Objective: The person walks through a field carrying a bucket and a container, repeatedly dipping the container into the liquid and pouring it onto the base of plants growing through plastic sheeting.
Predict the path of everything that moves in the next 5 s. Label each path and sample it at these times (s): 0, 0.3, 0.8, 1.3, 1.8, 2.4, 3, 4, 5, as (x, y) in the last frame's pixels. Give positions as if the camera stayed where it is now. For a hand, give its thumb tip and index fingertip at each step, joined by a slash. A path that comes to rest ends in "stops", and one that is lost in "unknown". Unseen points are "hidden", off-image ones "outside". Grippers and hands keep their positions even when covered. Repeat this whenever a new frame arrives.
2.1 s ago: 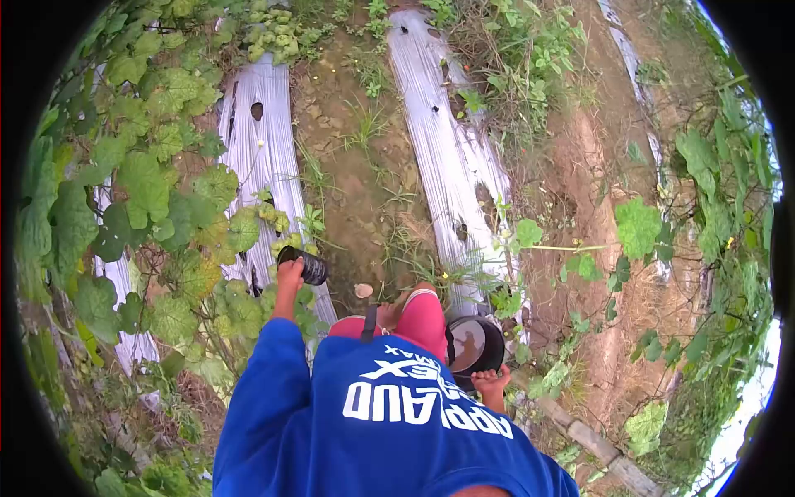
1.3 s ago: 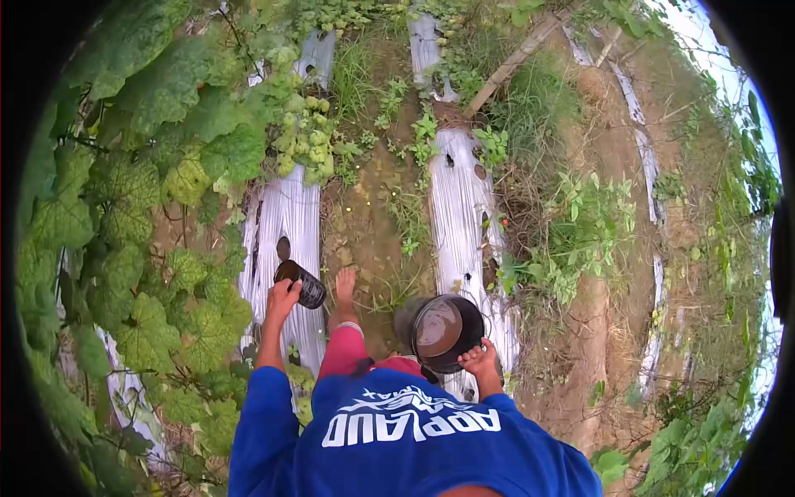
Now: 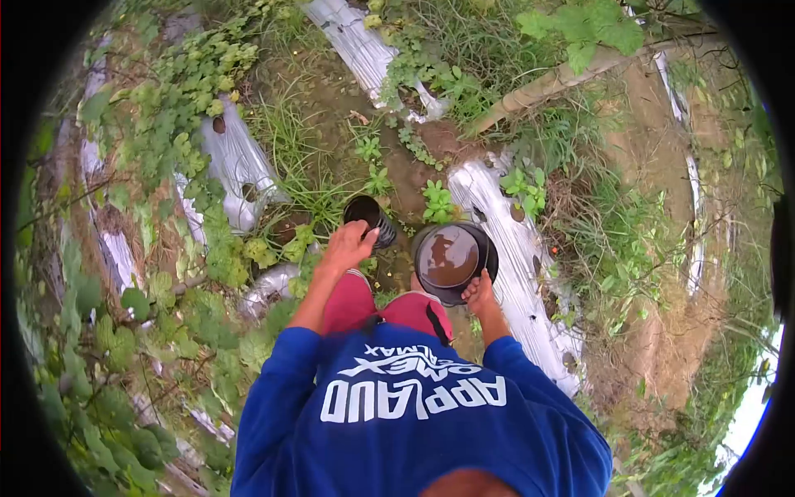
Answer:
black bucket with wire handle: (455, 262) (427, 220) (423, 205) (437, 209) (441, 209) (439, 223) (452, 230) (444, 221) (418, 201)
small black dipper container: (370, 221) (391, 202) (404, 221) (411, 229) (407, 219) (437, 199) (508, 219) (508, 200) (412, 82)
left hand: (373, 228)/(360, 231) (395, 216)/(388, 214) (410, 223)/(400, 223) (419, 218)/(407, 219) (416, 221)/(405, 221) (429, 207)/(424, 200) (507, 227)/(499, 217) (504, 208)/(496, 200) (424, 81)/(416, 78)
right hand: (485, 268)/(476, 284) (457, 231)/(446, 245) (437, 228)/(425, 243) (442, 228)/(431, 243) (446, 228)/(435, 242) (446, 234)/(429, 248) (450, 235)/(435, 250) (447, 234)/(434, 249) (442, 231)/(429, 245)

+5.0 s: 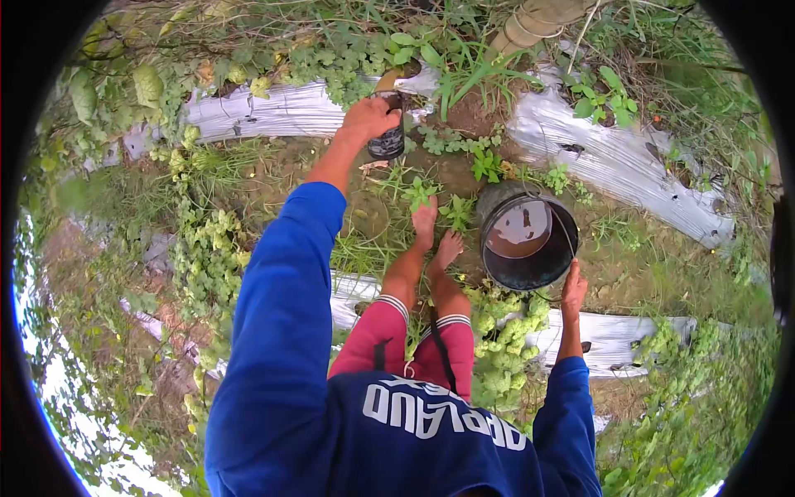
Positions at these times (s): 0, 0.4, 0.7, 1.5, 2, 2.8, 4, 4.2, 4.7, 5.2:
black bucket with wire handle: (527, 239) (520, 243) (468, 251) (202, 219) (175, 197) (178, 186) (174, 181) (172, 181) (171, 185) (172, 189)
small black dipper container: (386, 127) (306, 194) (250, 255) (171, 268) (137, 237) (173, 138) (175, 148) (177, 143) (137, 169) (207, 197)
left hand: (397, 114)/(382, 113) (309, 193)/(304, 201) (250, 254)/(253, 254) (171, 271)/(174, 273) (135, 240)/(136, 246) (175, 140)/(175, 138) (179, 139)/(179, 138) (180, 133)/(184, 128) (137, 180)/(136, 180) (206, 191)/(209, 195)
right hand: (575, 262)/(571, 283) (534, 274)/(537, 258) (489, 247)/(498, 274) (205, 219)/(215, 227) (171, 208)/(181, 215) (167, 206)/(177, 216) (167, 197)/(175, 211) (167, 196)/(175, 209) (171, 184)/(180, 198) (172, 187)/(180, 200)

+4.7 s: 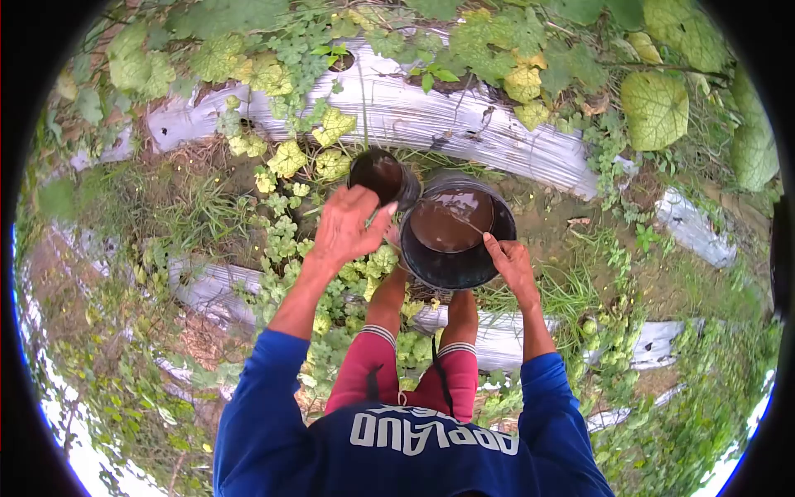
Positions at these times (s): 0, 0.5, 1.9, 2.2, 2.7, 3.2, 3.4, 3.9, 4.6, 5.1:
black bucket with wire handle: (457, 231) (458, 232) (459, 232) (457, 233) (457, 233) (454, 233) (446, 230) (339, 237) (193, 216) (186, 212)
small black dipper container: (383, 180) (446, 243) (404, 255) (340, 186) (306, 127) (225, 176) (199, 224) (157, 259) (116, 262) (97, 232)
left hand: (390, 208)/(376, 207) (452, 235)/(441, 238) (417, 267)/(401, 275) (352, 192)/(335, 200) (318, 105)/(308, 109) (227, 178)/(225, 189) (199, 222)/(199, 228) (159, 261)/(160, 266) (117, 265)/(119, 271) (98, 241)/(98, 242)
right hand: (488, 236)/(503, 263) (487, 241)/(502, 266) (480, 254)/(496, 273) (479, 251)/(490, 271) (473, 245)/(485, 269) (442, 272)/(463, 300) (420, 282)/(445, 304) (284, 263)/(300, 276) (145, 248)/(152, 252) (144, 232)/(153, 230)

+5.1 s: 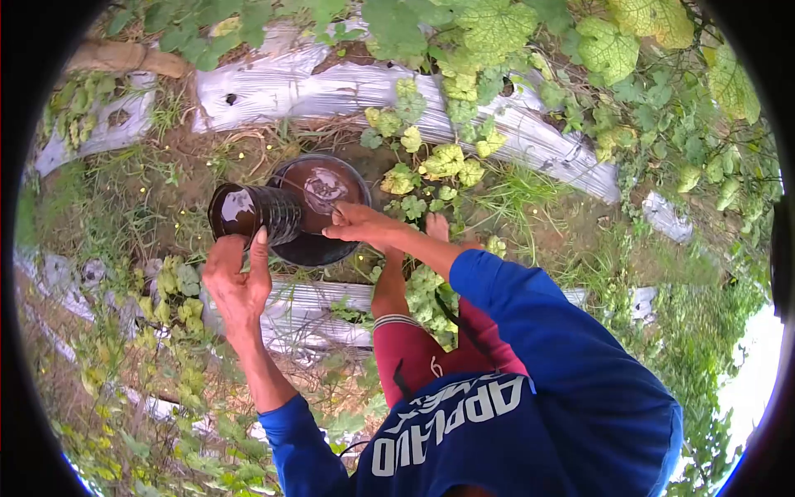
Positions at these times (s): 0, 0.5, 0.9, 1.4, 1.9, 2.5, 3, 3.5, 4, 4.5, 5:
small black dipper container: (253, 215) (401, 191) (408, 182) (397, 139) (407, 107) (406, 94) (360, 91) (292, 110) (280, 97) (209, 147) (174, 124)
left hand: (262, 237)/(252, 241) (417, 211)/(406, 211) (423, 199)/(414, 199) (408, 157)/(398, 158) (415, 122)/(404, 121) (413, 88)/(410, 82) (367, 107)/(347, 110) (310, 90)/(297, 89) (291, 93)/(280, 92) (216, 141)/(209, 142) (187, 96)/(181, 94)
right hand: (332, 228)/(342, 226) (398, 58)/(405, 52) (482, 46)/(482, 34) (519, 52)/(520, 38) (490, 58)/(486, 44) (494, 65)/(489, 52) (506, 72)/(489, 71) (485, 91)/(479, 77) (376, 171)/(380, 161) (365, 184)/(356, 206) (350, 202)/(345, 220)

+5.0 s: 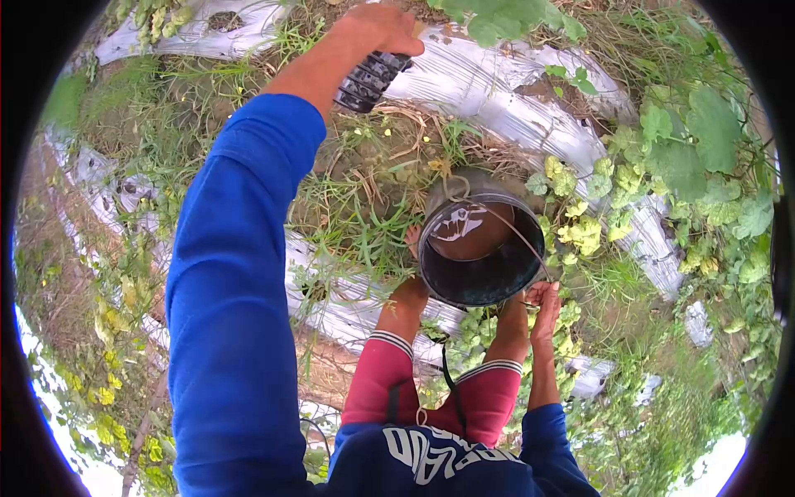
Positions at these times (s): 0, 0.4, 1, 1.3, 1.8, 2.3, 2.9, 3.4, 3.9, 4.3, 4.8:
black bucket with wire handle: (479, 240) (482, 243) (480, 242) (481, 246) (482, 248) (479, 251) (448, 254) (312, 229) (193, 170) (206, 116) (213, 113)
small black dipper container: (371, 73) (382, 41) (476, 273) (478, 249) (475, 241) (465, 231) (361, 276) (184, 264) (118, 258) (99, 196) (117, 62)
left hand: (417, 50)/(395, 37) (398, 52)/(371, 46) (487, 281)/(472, 276) (493, 246)/(476, 245) (485, 227)/(472, 219) (480, 249)/(470, 247) (375, 306)/(364, 306) (197, 283)/(193, 289) (125, 268)/(125, 276) (101, 209)/(99, 213) (118, 67)/(116, 75)
right hand: (558, 285)/(534, 290) (555, 288)/(532, 291) (552, 288)/(529, 295) (541, 301)/(517, 314) (529, 305)/(510, 313) (514, 284)/(498, 305) (462, 300)/(474, 324) (300, 260)/(320, 272) (146, 193)/(155, 200) (151, 117)/(157, 127) (167, 95)/(165, 117)

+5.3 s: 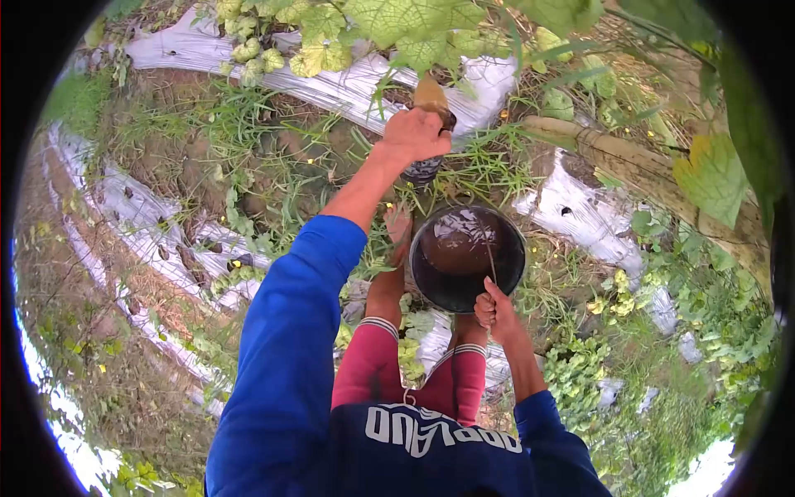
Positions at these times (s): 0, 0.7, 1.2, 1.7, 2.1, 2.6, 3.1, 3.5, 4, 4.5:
black bucket with wire handle: (467, 258) (448, 271) (419, 249) (343, 187) (260, 154) (188, 166) (161, 158) (127, 151) (103, 150) (106, 122)
small black dipper container: (426, 144) (300, 211) (244, 165) (234, 79) (196, 76) (130, 118) (152, 79) (136, 73) (94, 105) (109, 63)
left hand: (448, 134)/(429, 132) (311, 222)/(298, 223) (249, 163)/(245, 162) (242, 57)/(243, 56) (197, 80)/(192, 87) (131, 120)/(129, 122) (160, 66)/(163, 64) (135, 77)/(136, 77) (95, 105)/(95, 105) (111, 60)/(114, 57)
right hand: (490, 276)/(496, 308) (471, 285)/(481, 314) (435, 267)/(450, 291) (384, 228)/(383, 261) (281, 193)/(277, 223) (189, 183)/(189, 209) (152, 186)/(146, 208) (117, 180)/(116, 199) (98, 162)/(96, 176) (96, 138)/(92, 151)

